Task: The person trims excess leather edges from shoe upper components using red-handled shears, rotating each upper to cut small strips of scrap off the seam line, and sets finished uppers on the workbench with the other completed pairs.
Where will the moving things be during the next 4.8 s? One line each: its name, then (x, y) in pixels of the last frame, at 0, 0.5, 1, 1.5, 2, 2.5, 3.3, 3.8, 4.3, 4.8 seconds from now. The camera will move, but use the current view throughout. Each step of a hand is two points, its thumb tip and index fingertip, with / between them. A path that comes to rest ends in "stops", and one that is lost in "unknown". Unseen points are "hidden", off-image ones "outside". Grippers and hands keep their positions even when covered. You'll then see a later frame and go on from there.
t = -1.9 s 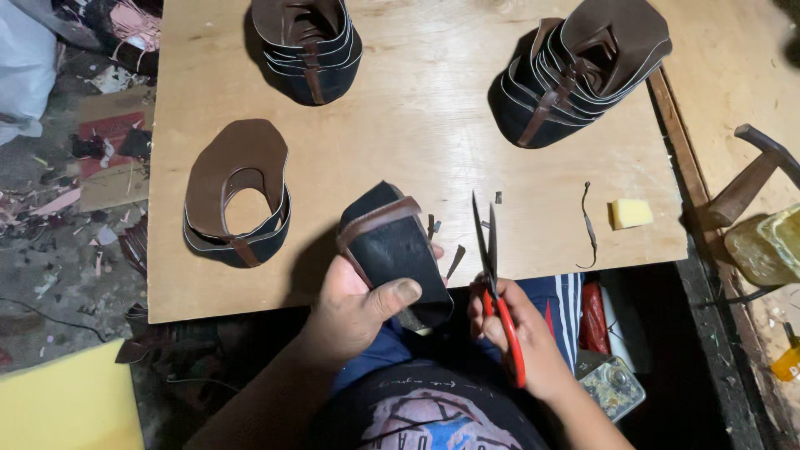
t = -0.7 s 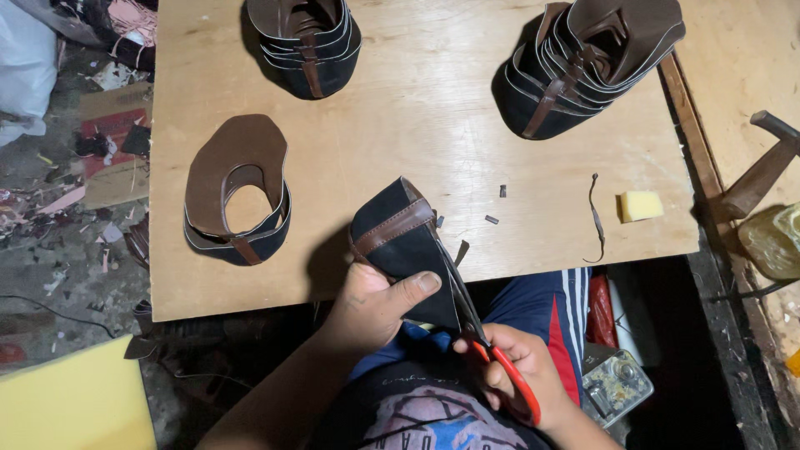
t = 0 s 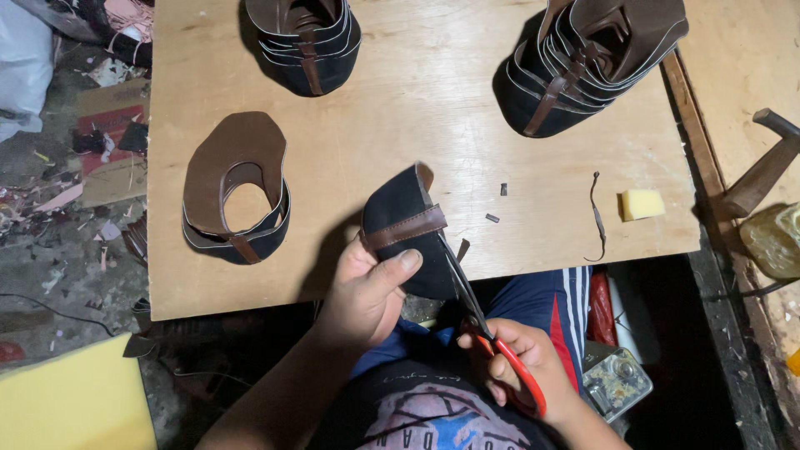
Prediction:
red-handled shears: (481, 325) (477, 330) (478, 328) (475, 311) (470, 327) (469, 324) (472, 326) (468, 317) (473, 321) (509, 302)
black leather shoe upper with brown lining: (408, 233) (409, 239) (411, 246) (387, 231) (401, 240) (404, 244) (405, 243) (414, 254) (427, 261) (402, 239)
left hand: (411, 261)/(422, 218) (418, 268)/(422, 226) (411, 277)/(428, 214) (416, 261)/(409, 231) (420, 262)/(408, 218) (408, 258)/(407, 225) (415, 259)/(409, 219) (436, 286)/(427, 242) (444, 286)/(436, 245) (423, 269)/(415, 222)
right hand: (496, 362)/(465, 344) (496, 363)/(463, 352) (485, 365)/(466, 347) (460, 347)/(492, 311) (465, 367)/(465, 340) (463, 366)/(464, 334) (465, 363)/(463, 334) (471, 349)/(457, 333) (475, 345)/(463, 341) (495, 342)/(488, 304)

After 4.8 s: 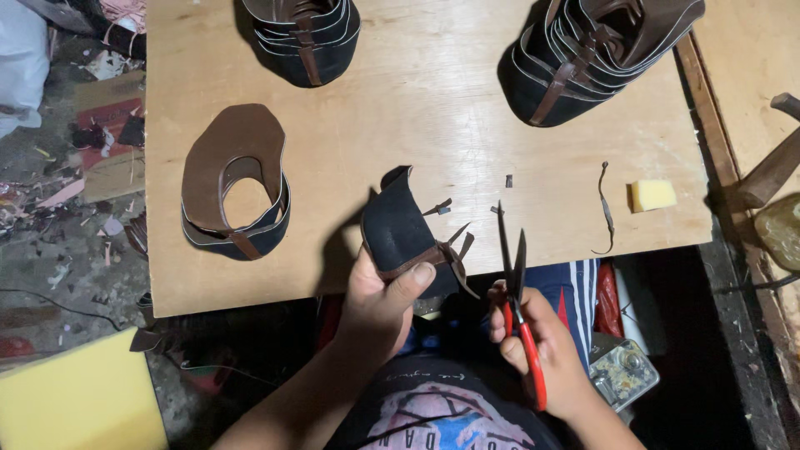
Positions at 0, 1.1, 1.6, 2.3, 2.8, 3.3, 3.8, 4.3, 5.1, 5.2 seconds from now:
red-handled shears: (515, 300) (478, 309) (480, 309) (523, 262) (558, 262) (529, 304) (501, 265) (499, 286) (492, 291) (488, 289)
black leather shoe upper with brown lining: (404, 238) (405, 240) (412, 242) (388, 207) (392, 333) (359, 339) (426, 346) (435, 347) (437, 353) (443, 356)
left hand: (426, 269)/(417, 220) (440, 272)/(435, 244) (441, 274)/(440, 244) (438, 304)/(443, 292) (419, 314)/(417, 283) (411, 279)/(410, 252) (429, 311)/(416, 277) (408, 283)/(433, 281) (416, 294)/(430, 290) (402, 291)/(428, 288)
right hand: (502, 342)/(494, 302) (473, 345)/(468, 321) (475, 346)/(473, 324) (488, 315)/(493, 269) (504, 293)/(527, 267) (492, 340)/(506, 291) (464, 314)/(483, 289) (472, 306)/(493, 280) (473, 313)/(493, 284) (471, 313)/(490, 286)

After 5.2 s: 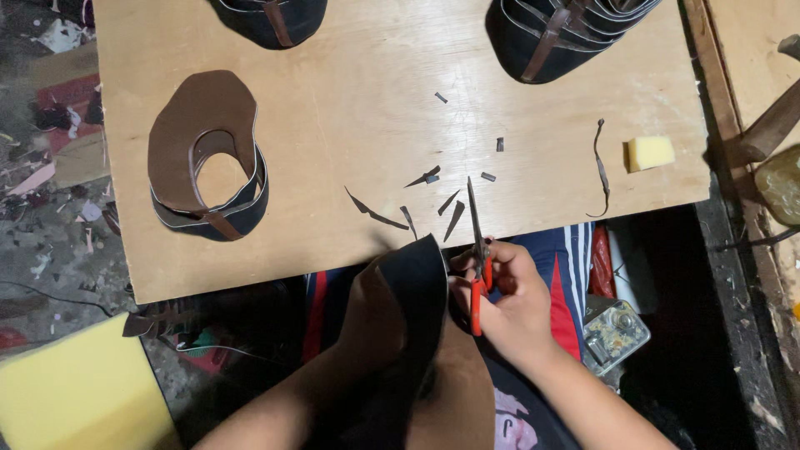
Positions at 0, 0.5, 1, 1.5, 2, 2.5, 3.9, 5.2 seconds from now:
red-handled shears: (479, 260) (472, 254) (467, 270) (479, 261) (461, 290) (457, 291) (462, 283) (493, 315)
black leather shoe upper with brown lining: (434, 331) (442, 333) (441, 332) (399, 332) (400, 319) (397, 322) (388, 324) (469, 273)
left hand: (389, 267)/(417, 263) (400, 269)/(420, 262) (422, 279)/(430, 282) (421, 263)/(424, 263) (386, 245)/(388, 259) (383, 237)/(386, 251) (397, 246)/(394, 227) (420, 305)/(428, 283)
right hand: (462, 286)/(481, 257) (454, 284)/(472, 258) (451, 288)/(466, 262) (459, 297)/(471, 260) (469, 317)/(469, 292) (467, 321)/(463, 295) (460, 314)/(478, 283) (459, 328)/(486, 297)

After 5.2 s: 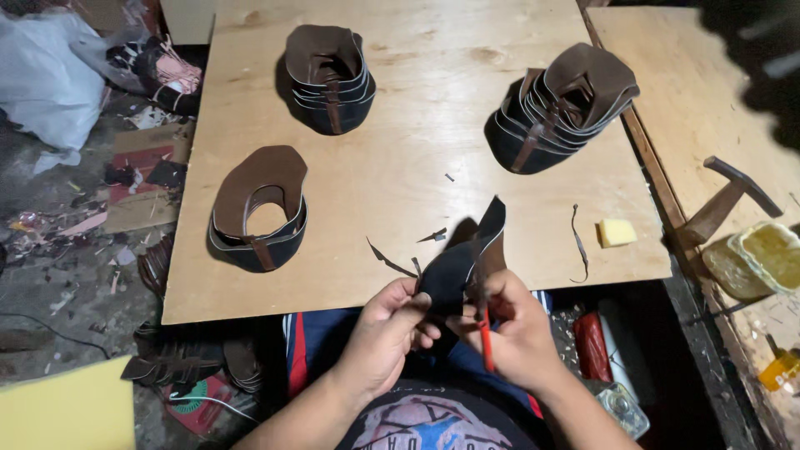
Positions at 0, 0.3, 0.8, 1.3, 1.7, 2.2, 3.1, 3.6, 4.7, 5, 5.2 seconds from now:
red-handled shears: (482, 312) (422, 308) (478, 260) (477, 248) (478, 246) (473, 248) (457, 274) (467, 284) (466, 322) stops
black leather shoe upper with brown lining: (465, 269) (441, 238) (319, 21) (318, 18) (320, 19) (329, 69) stops
black leather shoe upper with brown lining: (259, 194) (259, 194) (259, 194) (259, 194) (259, 194) (261, 198) (415, 308) (404, 274) (404, 284) (405, 275) (406, 276)
left hand: (427, 301)/(433, 290) (403, 284)/(402, 271) (302, 73)/(287, 67) (342, 70)/(339, 48) (343, 60)/(330, 41) (267, 226)/(260, 221) (386, 265)/(391, 255) (410, 277)/(414, 250) (409, 264)/(417, 240) (415, 267)/(424, 244) (421, 271)/(430, 248)
right hand: (456, 324)/(477, 297) (439, 331)/(430, 301) (476, 276)/(488, 256) (477, 262)/(489, 248) (477, 261)/(490, 248) (474, 264)/(488, 249) (449, 302)/(455, 265) (449, 307)/(460, 279) (487, 341)/(452, 345) (482, 341)/(452, 343) (489, 339)/(453, 340)

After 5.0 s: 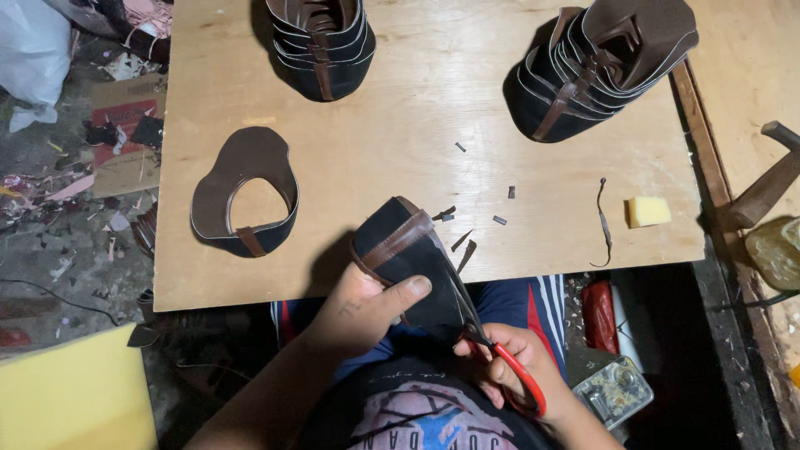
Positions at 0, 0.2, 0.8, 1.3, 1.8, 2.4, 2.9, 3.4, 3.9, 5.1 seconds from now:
red-handled shears: (476, 331) (479, 331) (477, 329) (557, 274) (523, 291) (522, 283) (521, 272) (533, 262) (502, 305) (475, 322)
black leather shoe upper with brown lining: (410, 260) (413, 260) (411, 243) (420, 221) (427, 225) (422, 225) (437, 237) (445, 241) (436, 229) (379, 211)
left hand: (422, 283)/(433, 253) (430, 286)/(440, 257) (430, 288)/(447, 258) (430, 268)/(446, 236) (457, 291)/(467, 268) (442, 264)/(448, 242) (463, 280)/(461, 256) (472, 301)/(471, 273) (470, 301)/(467, 282) (397, 247)/(391, 211)
right hand: (499, 364)/(462, 353) (508, 364)/(464, 352) (492, 362)/(467, 357) (506, 308)/(526, 275) (483, 305)/(515, 267) (482, 309)/(503, 278) (482, 296)/(507, 271) (490, 286)/(510, 265) (474, 301)/(502, 281) (481, 364)/(474, 341)

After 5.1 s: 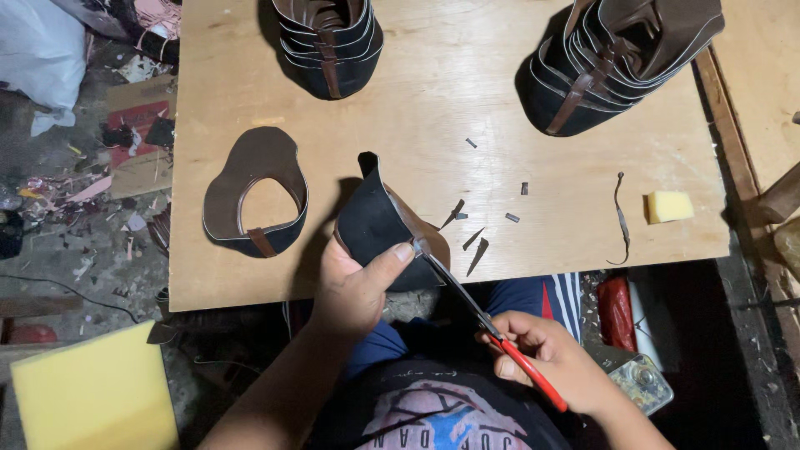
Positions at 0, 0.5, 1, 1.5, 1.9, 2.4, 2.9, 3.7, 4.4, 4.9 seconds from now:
red-handled shears: (488, 325) (486, 323) (485, 326) (482, 323) (480, 324) (481, 320) (484, 315) (512, 297) (493, 317) (528, 276)
black leather shoe upper with brown lining: (385, 228) (404, 245) (416, 252) (417, 248) (418, 247) (427, 248) (428, 243) (414, 235) (414, 234) (382, 196)
left hand: (406, 251)/(400, 214) (424, 266)/(423, 219) (426, 264)/(428, 224) (425, 266)/(425, 225) (429, 270)/(431, 225) (441, 280)/(437, 218) (446, 284)/(449, 242) (444, 284)/(440, 227) (435, 278)/(438, 229) (352, 260)/(319, 220)
right hand: (494, 368)/(486, 344) (491, 357)/(481, 343) (504, 358)/(477, 355) (488, 356)/(474, 346) (490, 358)/(473, 351) (488, 358)/(474, 346) (485, 353)/(477, 335) (500, 339)/(498, 310) (485, 355)/(484, 336) (514, 303)/(527, 292)

